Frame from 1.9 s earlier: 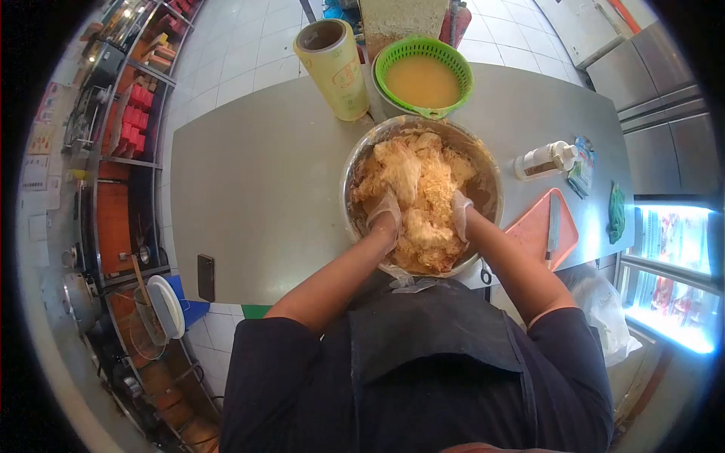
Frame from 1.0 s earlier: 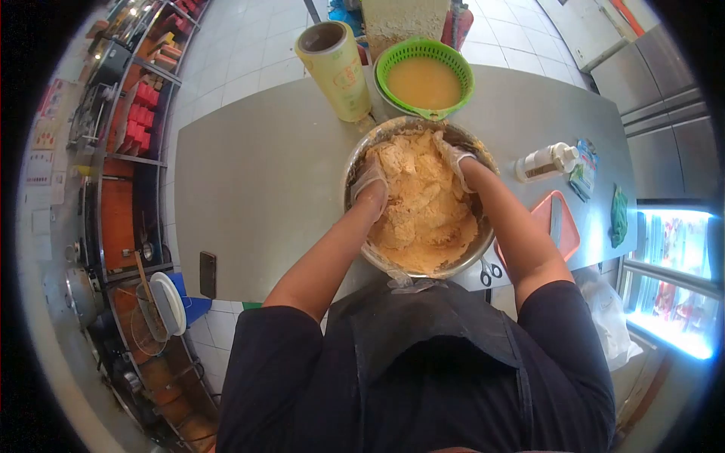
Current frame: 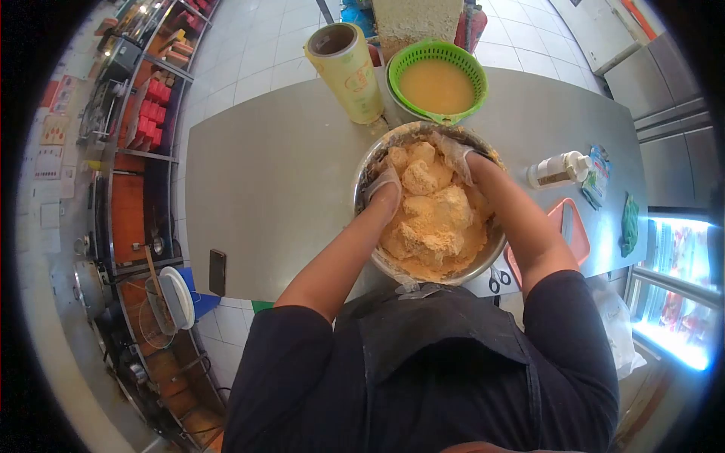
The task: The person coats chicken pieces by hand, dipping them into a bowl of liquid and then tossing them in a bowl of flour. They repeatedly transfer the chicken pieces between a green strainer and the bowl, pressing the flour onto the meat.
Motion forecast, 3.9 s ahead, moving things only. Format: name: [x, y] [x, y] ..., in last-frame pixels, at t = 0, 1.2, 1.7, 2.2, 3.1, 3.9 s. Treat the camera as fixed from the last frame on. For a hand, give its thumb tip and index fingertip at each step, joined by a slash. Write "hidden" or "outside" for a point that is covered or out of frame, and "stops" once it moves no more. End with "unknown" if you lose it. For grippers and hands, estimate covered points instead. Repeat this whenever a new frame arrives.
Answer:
left hand: [389, 167]/[387, 170] [405, 186]/[396, 196] [408, 179]/[400, 179] [397, 194]/[390, 201] [399, 205]/[399, 185] [406, 171]/[425, 178]
right hand: [435, 162]/[434, 151] [455, 200]/[452, 198] [446, 218]/[446, 207] [446, 220]/[442, 219] [452, 195]/[449, 186] [452, 169]/[444, 178]

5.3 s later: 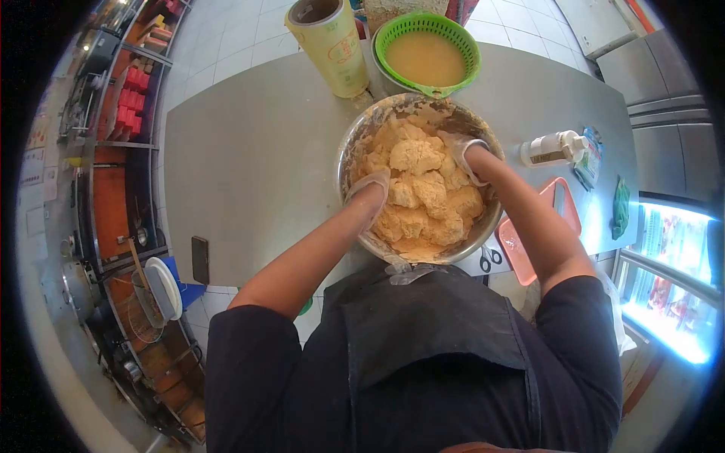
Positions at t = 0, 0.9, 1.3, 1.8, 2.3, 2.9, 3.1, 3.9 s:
left hand: [385, 166]/[379, 165] [409, 146]/[416, 143] [370, 162]/[380, 164] [392, 162]/[406, 169] [377, 164]/[381, 161] [386, 166]/[402, 167] [410, 176]/[410, 161] [381, 140]/[375, 146]
right hand: [442, 135]/[444, 142] [438, 139]/[431, 138] [461, 146]/[461, 154] [430, 154]/[421, 163] [469, 150]/[460, 152] [444, 169]/[427, 181] [449, 172]/[438, 180] [451, 119]/[450, 126]

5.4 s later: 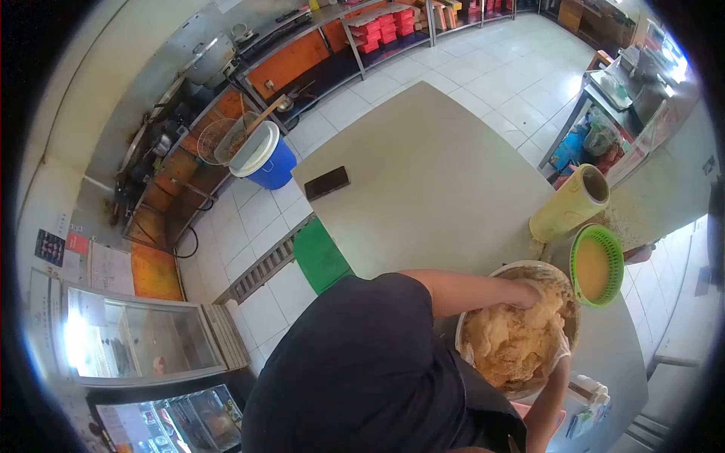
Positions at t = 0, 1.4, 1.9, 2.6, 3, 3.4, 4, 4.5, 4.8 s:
left hand: [527, 304]/[530, 300] [515, 292]/[508, 293] [527, 295]/[525, 311] [505, 292]/[499, 295] [525, 302]/[524, 318] [528, 297]/[532, 309] [510, 303]/[500, 303] [525, 313]/[524, 322] [508, 328]/[500, 325]
right hand: [558, 325]/[551, 324] [544, 330]/[538, 330] [536, 320]/[527, 316] [540, 346]/[531, 348] [542, 336]/[528, 326] [544, 340]/[535, 334] [521, 357]/[508, 351] [534, 350]/[528, 333] [545, 363]/[541, 347]

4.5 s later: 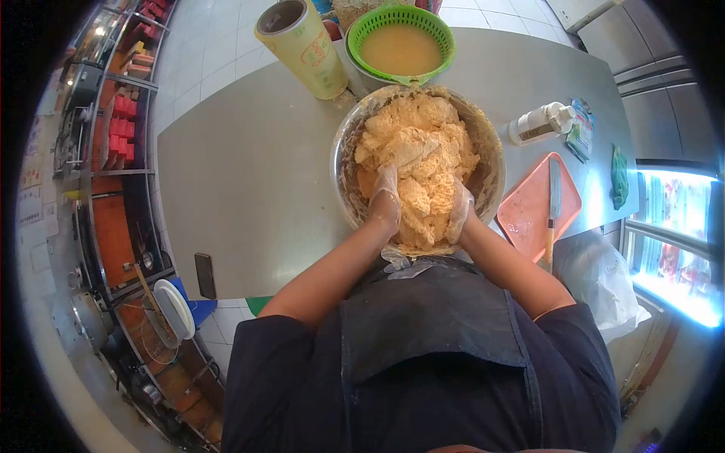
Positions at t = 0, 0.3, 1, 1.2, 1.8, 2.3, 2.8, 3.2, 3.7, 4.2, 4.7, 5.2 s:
left hand: [390, 161]/[407, 161] [402, 182]/[398, 186] [385, 168]/[387, 167] [371, 154]/[380, 153] [374, 152]/[381, 150] [378, 131]/[387, 139] [362, 125]/[370, 126] [395, 122]/[399, 129] [377, 140]/[383, 149] [370, 148]/[394, 151] [375, 130]/[398, 130] [358, 158]/[367, 150]
right hand: [445, 167]/[421, 164] [464, 167]/[443, 161] [452, 126]/[449, 118] [451, 123]/[448, 130] [448, 132]/[456, 134] [440, 109]/[427, 126] [459, 124]/[452, 133] [432, 103]/[419, 118] [448, 139]/[442, 130] [428, 134]/[418, 145] [428, 135]/[420, 139] [457, 143]/[452, 150]

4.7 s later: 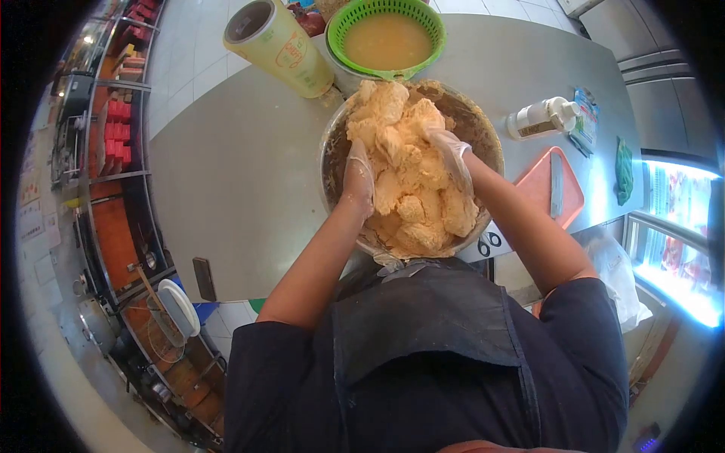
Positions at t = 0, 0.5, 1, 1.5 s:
left hand: [359, 134]/[386, 131] [342, 165]/[353, 153] [390, 176]/[413, 177] [381, 172]/[391, 165]
right hand: [419, 134]/[411, 138] [451, 140]/[446, 146] [431, 147]/[415, 156] [437, 137]/[422, 142]

